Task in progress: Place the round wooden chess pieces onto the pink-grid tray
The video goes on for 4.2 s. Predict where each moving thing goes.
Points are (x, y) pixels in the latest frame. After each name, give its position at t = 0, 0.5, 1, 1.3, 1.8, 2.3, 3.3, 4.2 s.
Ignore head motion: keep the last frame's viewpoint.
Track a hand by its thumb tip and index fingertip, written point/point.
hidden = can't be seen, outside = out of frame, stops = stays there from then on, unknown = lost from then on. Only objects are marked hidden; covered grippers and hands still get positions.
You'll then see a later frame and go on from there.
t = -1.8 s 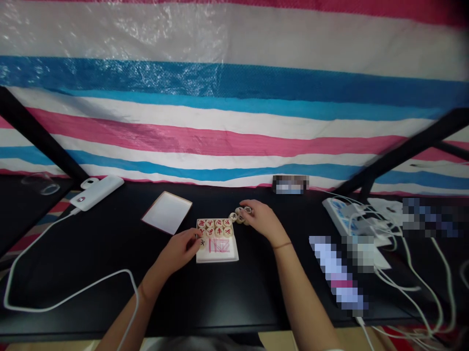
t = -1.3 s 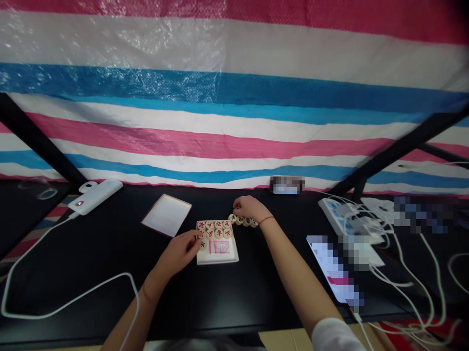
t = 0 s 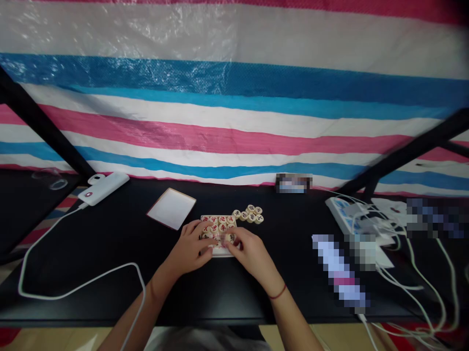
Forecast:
round wooden chess piece: (230, 238) (218, 240) stops
round wooden chess piece: (251, 209) (251, 209) (251, 209) (250, 207) (250, 204) (247, 207) (238, 214) (237, 233)
left hand: (208, 247)/(217, 244) (205, 239)/(212, 234) (207, 240)/(213, 231) (211, 236)/(216, 221) (216, 241)/(223, 221) (216, 242)/(221, 237) (217, 228)/(221, 224) (221, 242)/(225, 236)
right hand: (227, 242)/(222, 236) (220, 245)/(215, 243) (218, 245)/(214, 237) (249, 211)/(247, 207) (247, 210)/(246, 204) (244, 207)/(244, 205) (237, 216)/(238, 216) (235, 235)/(234, 229)

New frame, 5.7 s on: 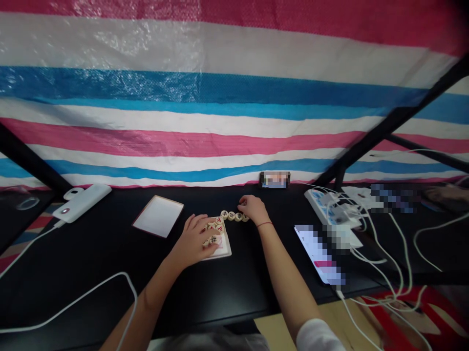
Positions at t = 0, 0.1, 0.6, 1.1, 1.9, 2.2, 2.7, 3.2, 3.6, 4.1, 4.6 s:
round wooden chess piece: (243, 205) (240, 203) (224, 212) (227, 211) (224, 240) (223, 238) (221, 233) stops
round wooden chess piece: (224, 214) (224, 214) (224, 214) (224, 214) (224, 214) (224, 214) (224, 214) (224, 211) (208, 219) (193, 245) (195, 252)
left hand: (214, 242)/(219, 235) (214, 234)/(217, 224) (212, 229)/(215, 221) (225, 247)/(223, 245) (216, 245)/(220, 234) (213, 247)/(217, 223) (214, 243)/(215, 219) (211, 235)/(211, 214) (205, 226)/(208, 216) (195, 247)/(194, 246) (199, 256)/(200, 256)
right hand: (241, 207)/(238, 204) (235, 206)/(234, 202) (225, 211)/(227, 209) (230, 211)/(231, 209) (226, 245)/(222, 242) (226, 244)/(223, 243) (230, 224)/(224, 220) (225, 214)/(220, 211) (208, 223)/(205, 216) (219, 214)/(217, 209) (219, 221)/(217, 215)

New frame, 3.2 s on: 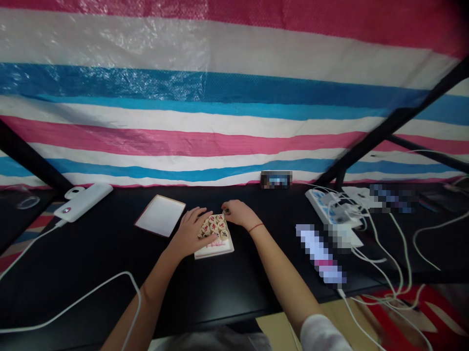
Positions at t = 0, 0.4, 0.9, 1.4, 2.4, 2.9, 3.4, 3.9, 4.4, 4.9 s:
round wooden chess piece: (226, 211) (210, 218) (196, 244) (198, 251) (200, 247) stops
round wooden chess piece: (234, 215) (234, 215) (234, 215) (234, 215) (234, 215) (232, 212) (210, 226) (201, 237) (210, 243) (209, 243)
left hand: (213, 235)/(213, 214) (207, 225)/(210, 215) (197, 245)/(197, 245) (202, 255)/(202, 255) (201, 259)/(208, 244) (207, 248)/(208, 239) (205, 230)/(207, 221) (205, 240)/(202, 240) (213, 248)/(211, 245) (212, 250)/(211, 245)
right hand: (226, 213)/(222, 210) (211, 223)/(207, 215) (221, 213)/(219, 208) (221, 220)/(220, 214) (229, 226)/(223, 222) (231, 215)/(227, 211) (210, 226)/(210, 219) (223, 217)/(223, 215) (221, 219)/(222, 216) (220, 220)/(221, 217)

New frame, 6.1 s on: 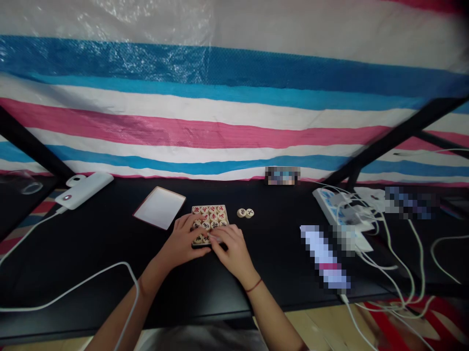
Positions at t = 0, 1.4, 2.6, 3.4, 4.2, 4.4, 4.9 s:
round wooden chess piece: (241, 213) (224, 225) (218, 234) stops
left hand: (206, 245)/(206, 236) (219, 229)/(226, 221) (220, 240)/(219, 239) (217, 245)/(217, 235) (222, 244)/(220, 229) (225, 244)/(224, 234) (222, 242)/(222, 234)
right hand: (214, 236)/(211, 235) (223, 227)/(226, 220) (232, 223)/(234, 217) (224, 236)/(225, 232) (235, 225)/(230, 220) (245, 214)/(245, 204) (249, 220)/(244, 212)

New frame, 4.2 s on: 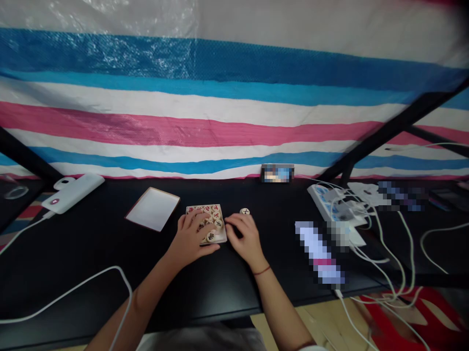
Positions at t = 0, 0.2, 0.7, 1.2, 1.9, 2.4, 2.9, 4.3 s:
chess box lid: (152, 209) (152, 209) (152, 209) (152, 209) (152, 209) (152, 209) (152, 209) (202, 184)
round wooden chess piece: (245, 212) (245, 212) (244, 217) (233, 232) (223, 234) (220, 235) (221, 234) (221, 227)
left hand: (217, 244)/(215, 229) (220, 244)/(218, 234) (217, 242)/(217, 234) (218, 245)/(218, 224) (214, 243)/(217, 224) (211, 242)/(213, 220) (212, 243)/(212, 219) (180, 193)/(184, 189)
right hand: (229, 225)/(224, 219) (240, 213)/(239, 203) (244, 218)/(239, 211) (227, 236)/(226, 226) (219, 240)/(220, 231) (222, 242)/(219, 237) (222, 241)/(219, 234) (217, 208)/(223, 190)

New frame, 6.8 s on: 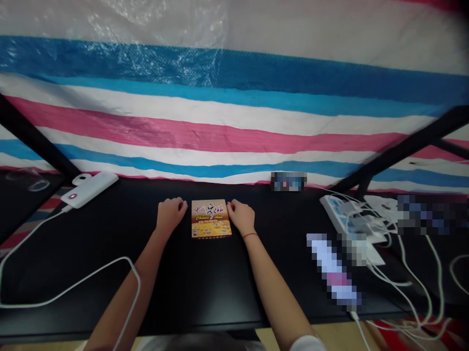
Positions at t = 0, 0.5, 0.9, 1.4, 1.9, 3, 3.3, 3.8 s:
chess box lid: (210, 218) (210, 218) (210, 218) (210, 218) (209, 214) (157, 222) stops
left hand: (184, 201)/(181, 209) (186, 204)/(182, 210) (186, 206)/(183, 211) (189, 205)/(189, 201) (191, 208)/(192, 201) (195, 208)/(200, 201) (191, 209)/(197, 202) (194, 210)/(194, 209)
right hand: (229, 204)/(231, 211) (230, 204)/(233, 214) (228, 207)/(232, 215) (228, 206)/(229, 215) (223, 200)/(222, 200) (229, 204)/(224, 201) (222, 207)/(216, 204) (222, 207)/(217, 204)

